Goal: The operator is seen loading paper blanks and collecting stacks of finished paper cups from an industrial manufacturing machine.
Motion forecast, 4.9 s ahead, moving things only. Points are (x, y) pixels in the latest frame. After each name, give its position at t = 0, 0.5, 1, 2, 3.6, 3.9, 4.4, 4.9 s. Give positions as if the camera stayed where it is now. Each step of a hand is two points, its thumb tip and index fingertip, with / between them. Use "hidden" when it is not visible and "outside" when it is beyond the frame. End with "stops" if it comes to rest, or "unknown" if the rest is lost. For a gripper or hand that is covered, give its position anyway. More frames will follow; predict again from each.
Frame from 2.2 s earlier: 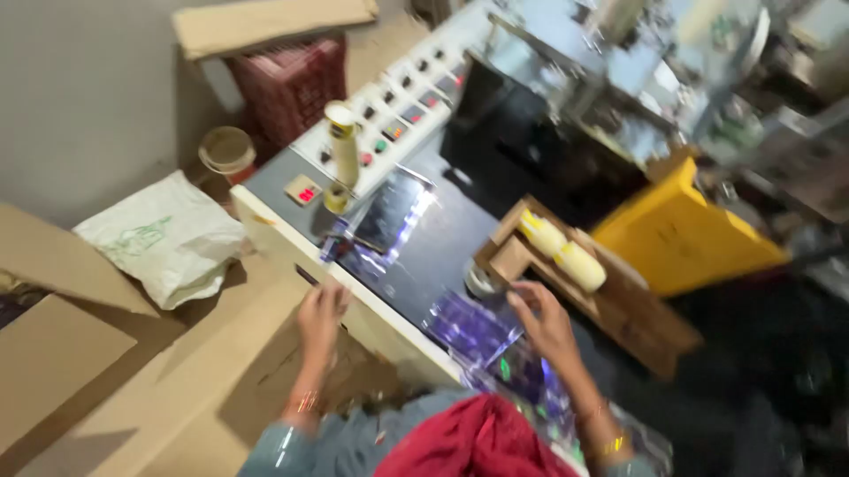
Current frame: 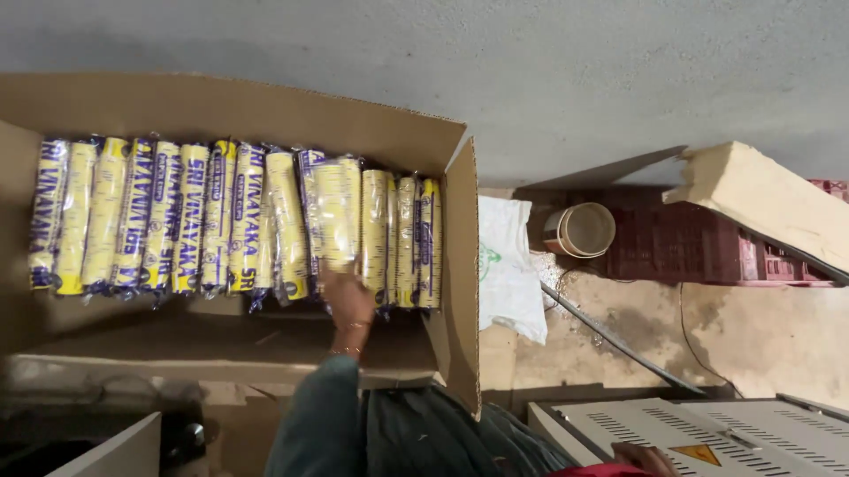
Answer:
wrapped pack of yellow paper cups: (338, 223) (354, 224) (358, 228) hidden hidden hidden hidden hidden
beige cloth: (767, 205) (767, 205) (767, 205) (767, 205) (743, 265) (753, 264) (706, 252) (722, 252)
left hand: (364, 281)/(360, 257) (390, 267)/(390, 243) (374, 267)/(361, 280) (603, 271)/(604, 264) (696, 244)/(689, 234) (842, 295)/(819, 299) (830, 292)/(816, 283) outside/(828, 275)

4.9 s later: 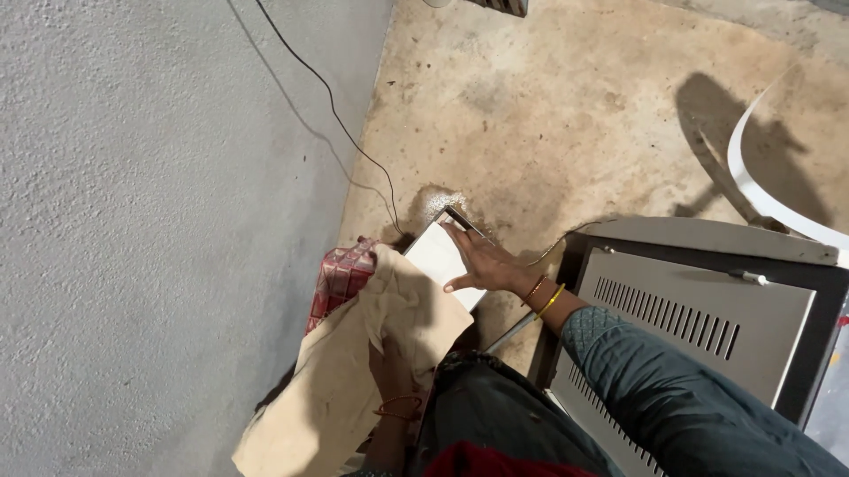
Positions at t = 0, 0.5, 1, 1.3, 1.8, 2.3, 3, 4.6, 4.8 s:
stack of white paper cup blanks: (440, 260) (436, 260) (439, 258) (437, 260) (438, 260) (436, 254) (462, 242) outside outside
left hand: (385, 333)/(379, 321) (376, 343)/(365, 336) (440, 287)/(428, 301) (430, 297)/(423, 306) (440, 291)/(434, 295) (430, 361)/(432, 351) (422, 433)/(421, 419) unknown
right hand: (445, 294)/(445, 221) (443, 289)/(450, 220) (443, 294)/(456, 218) (440, 296)/(454, 218) (446, 294)/(456, 217) (437, 296)/(453, 226) (466, 289)/(492, 212) outside outside

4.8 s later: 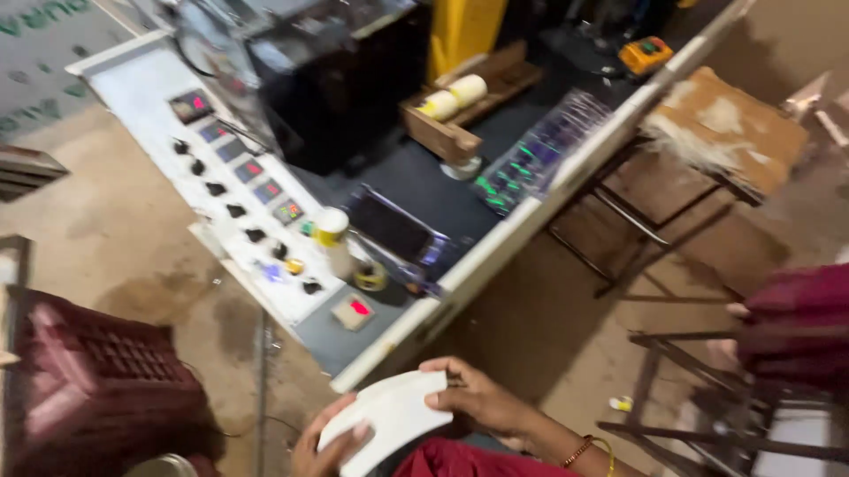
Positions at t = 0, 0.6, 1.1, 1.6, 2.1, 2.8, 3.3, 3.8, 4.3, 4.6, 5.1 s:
stack of white paper cup blanks: (387, 413) (506, 293) (486, 220) (474, 213) (472, 194) (477, 193) (471, 191) (461, 187) (470, 179) stops
stack of white paper cup blanks: hidden hidden hidden hidden hidden hidden hidden hidden hidden (534, 198) (541, 158)
purple printed plastic sleeves: (544, 152) (544, 152) (537, 129) (549, 113) (564, 108) (571, 100) stops
black smartphone: (393, 228) (393, 228) (393, 228) (393, 228) (393, 228) (402, 220) (373, 190) (424, 149) stops
right hand: (431, 407)/(420, 374) (566, 254)/(547, 247) (545, 166)/(542, 129) (543, 138)/(538, 116) (541, 137)/(537, 111) (501, 195)/(475, 161) (493, 194)/(471, 159) (482, 192)/(458, 157) (503, 186)/(482, 151) (537, 217)/(514, 195) (551, 181)/(542, 161)

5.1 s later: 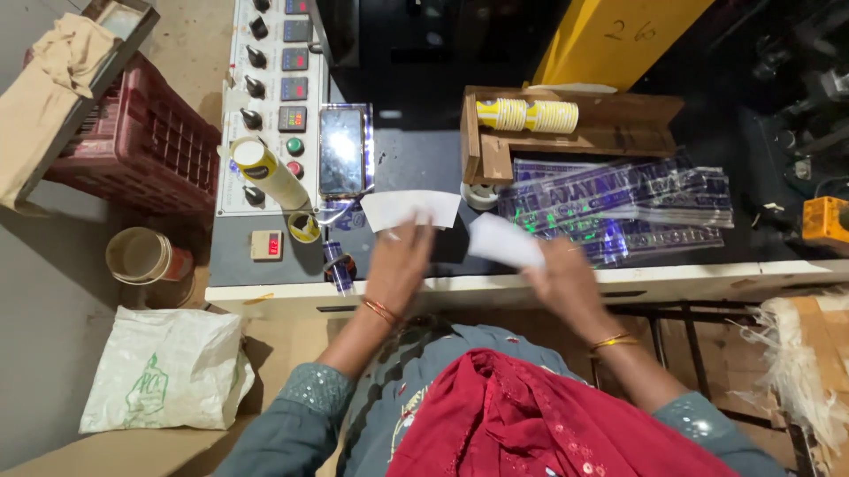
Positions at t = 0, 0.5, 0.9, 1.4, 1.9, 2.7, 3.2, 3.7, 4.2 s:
stack of white paper cup blanks: (507, 242) (564, 204) stops
thin bunch of white paper blanks: hidden hidden (458, 274) (497, 240) hidden hidden hidden hidden hidden
thin bunch of white paper blanks: hidden hidden hidden hidden hidden (464, 281) (556, 200) hidden hidden
thin bunch of white paper blanks: hidden hidden hidden hidden hidden hidden hidden (457, 273) (487, 244)
left hand: (419, 248)/(428, 212) (391, 211)/(390, 194) (428, 277)/(428, 265) (421, 246)/(429, 214) (390, 213)/(389, 190) (442, 294)/(440, 288) (384, 214)/(386, 184) (429, 274)/(428, 264) (424, 251)/(429, 213)
right hand: (524, 273)/(534, 246) (452, 232)/(456, 178) (475, 292)/(467, 251) (518, 268)/(527, 240) (465, 234)/(471, 192) (485, 294)/(477, 271) (554, 236)/(580, 207) (476, 286)/(467, 247) (515, 267)/(519, 241)

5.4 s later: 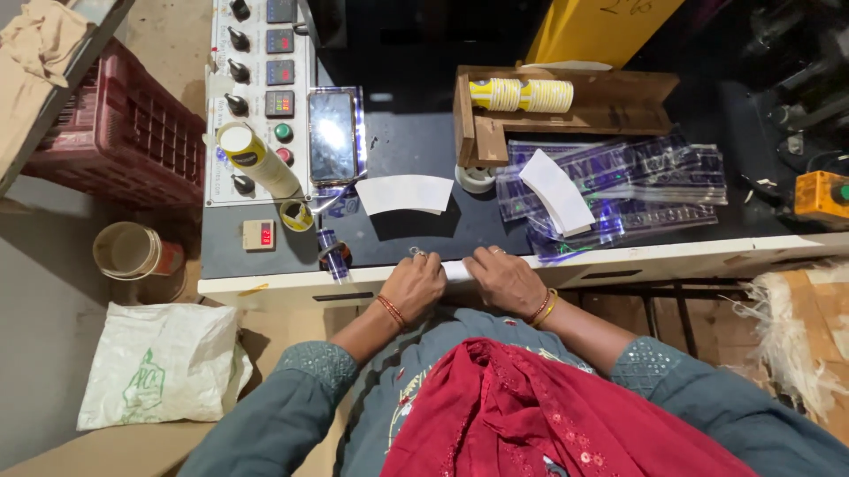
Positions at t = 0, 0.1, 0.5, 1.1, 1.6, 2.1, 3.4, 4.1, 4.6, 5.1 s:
stack of white paper cup blanks: (557, 192) (557, 192) (557, 192) (557, 192) (557, 192) (557, 192) (557, 192) (557, 192) (557, 192) (584, 189)
thin bunch of white paper blanks: (456, 272) (459, 267) (545, 188) hidden hidden hidden hidden hidden hidden hidden
thin bunch of white paper blanks: hidden hidden hidden (456, 266) (455, 266) (552, 186) hidden hidden hidden hidden
thin bunch of white paper blanks: hidden hidden hidden hidden hidden hidden hidden (461, 272) (502, 248) hidden
left hand: (433, 284)/(428, 279) (434, 275)/(435, 261) (370, 206)/(367, 180) (429, 273)/(427, 258) (433, 278)/(429, 273) (373, 208)/(373, 181) (378, 211)/(380, 184) (433, 277)/(431, 265) (476, 250)/(474, 243) (544, 202)/(581, 164)
right hand: (481, 281)/(468, 260) (487, 275)/(476, 255) (549, 222)/(568, 200) (477, 280)/(465, 242) (482, 276)/(471, 256) (557, 218)/(575, 196) (540, 231)/(559, 215) (478, 286)/(471, 248) (520, 264)/(516, 244) (562, 211)/(592, 183)

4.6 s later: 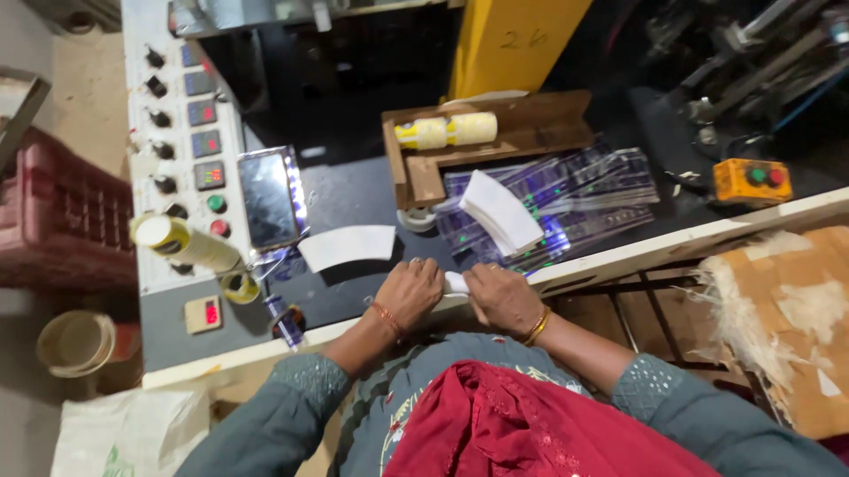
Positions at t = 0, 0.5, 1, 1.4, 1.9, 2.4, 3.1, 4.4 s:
stack of white paper cup blanks: (501, 213) (517, 219) (521, 227) (524, 216) (581, 183) (617, 127) (598, 194) (533, 217)
left hand: (431, 287)/(428, 281) (492, 230)/(520, 190) (495, 248)/(527, 191) (491, 235)/(505, 203) (552, 228)/(536, 183) (597, 156)/(566, 115) (572, 197)/(585, 150) (506, 238)/(514, 205)
right hand: (474, 295)/(468, 277) (509, 237)/(534, 205) (520, 256)/(533, 211) (537, 244)/(536, 187) (579, 207)/(613, 153) (614, 223)/(651, 191) (619, 223)/(674, 158) (550, 237)/(543, 197)

